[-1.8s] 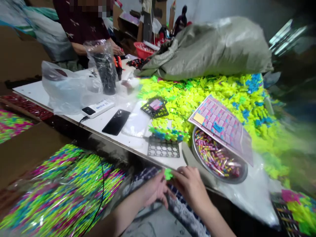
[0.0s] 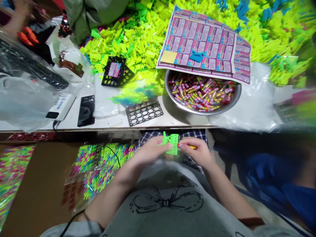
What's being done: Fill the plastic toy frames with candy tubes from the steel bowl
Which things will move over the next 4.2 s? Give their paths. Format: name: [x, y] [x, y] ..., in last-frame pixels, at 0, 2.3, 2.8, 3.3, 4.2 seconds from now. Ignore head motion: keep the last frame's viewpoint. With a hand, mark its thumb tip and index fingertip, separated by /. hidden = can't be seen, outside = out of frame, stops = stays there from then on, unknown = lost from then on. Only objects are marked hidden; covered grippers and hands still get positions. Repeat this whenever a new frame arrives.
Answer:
green plastic toy frame: [171, 143] [111, 110] [111, 108] [109, 109] [118, 108]
left hand: [176, 146]/[175, 148] [123, 113]/[121, 112] [122, 113]/[122, 112] [121, 112]/[120, 110] [124, 115]/[126, 116]

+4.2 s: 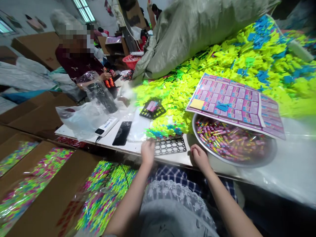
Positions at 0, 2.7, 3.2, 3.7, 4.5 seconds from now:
candy tube: hidden hidden [217, 147] [228, 146] [210, 163]
right hand: [194, 150]/[191, 152] [205, 144]/[207, 150] [216, 150]/[209, 145] [230, 148]/[224, 144] [207, 166]/[203, 162]

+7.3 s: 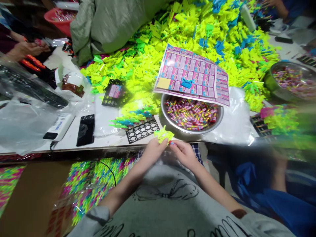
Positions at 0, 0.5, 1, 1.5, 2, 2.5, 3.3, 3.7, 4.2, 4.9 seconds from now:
yellow plastic toy frame: [163, 136] [158, 136] [157, 125] [154, 118] [153, 117] [154, 118] [153, 118] [152, 118] [150, 119] hidden
left hand: [169, 139]/[170, 144] [163, 138]/[164, 142] [142, 146]/[143, 141] [132, 148]/[131, 141] [132, 146]/[131, 141] stops
right hand: [171, 146]/[167, 147] [165, 147]/[164, 141] [158, 133]/[156, 131] [154, 124]/[152, 122] [153, 125]/[151, 120] [154, 126]/[151, 123] [153, 125]/[150, 121] [153, 126]/[148, 121] [153, 125]/[148, 120] [181, 100]/[175, 99]

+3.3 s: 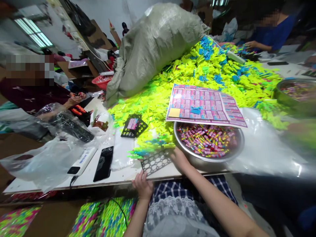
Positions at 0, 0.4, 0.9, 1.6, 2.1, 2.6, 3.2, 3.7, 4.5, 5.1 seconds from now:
yellow plastic toy frame: hidden hidden hidden hidden hidden hidden [158, 158] [165, 159] [166, 160] [172, 163]
candy tube: hidden hidden hidden hidden hidden hidden hidden [177, 160] [182, 164] [181, 172]
left hand: [149, 179]/[146, 172] [148, 179]/[146, 172] [147, 179]/[145, 172] [147, 179]/[145, 172] [148, 180]/[146, 173] [147, 179]/[146, 172] [158, 159]/[158, 153] [167, 160]/[165, 153] [168, 160]/[169, 175] [174, 163]/[179, 177]
right hand: [170, 153]/[166, 149] [170, 153]/[165, 149] [170, 152]/[165, 148] [195, 125]/[188, 125] [171, 120]/[167, 116] [154, 131]/[155, 128] [170, 153]/[167, 153] [178, 167]/[176, 163] [183, 171]/[177, 168] [183, 173]/[178, 180]

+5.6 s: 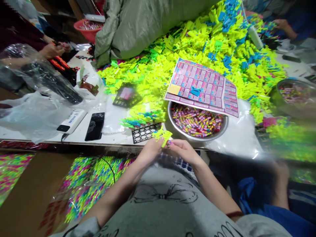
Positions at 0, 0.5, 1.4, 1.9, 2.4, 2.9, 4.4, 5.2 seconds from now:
yellow plastic toy frame: [162, 136] [159, 137] [143, 136] [145, 129] [141, 135] [144, 135] hidden hidden
black perforated rack: [147, 133] [147, 133] [147, 133] [145, 133] [140, 138] stops
left hand: [166, 137]/[168, 146] [165, 140]/[165, 147] [152, 142]/[153, 141] [152, 131]/[152, 127] [147, 136]/[146, 134] [146, 139]/[148, 136] [154, 135]/[154, 136] [153, 135]/[152, 136]
right hand: [169, 145]/[165, 148] [167, 145]/[163, 151] [151, 145]/[151, 150] [159, 127]/[158, 123] [155, 135]/[157, 138] [155, 136]/[156, 137] [159, 135]/[160, 134] [157, 136]/[158, 134]

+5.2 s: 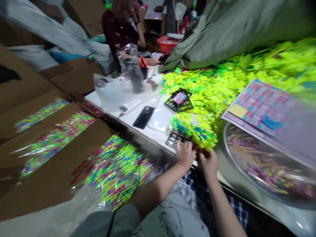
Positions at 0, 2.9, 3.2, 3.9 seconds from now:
yellow plastic toy frame: hidden hidden [254, 142] [224, 168]
right hand: [200, 150]/[201, 149] [255, 92]/[247, 100] [261, 147]/[259, 142] [226, 186]/[218, 173]

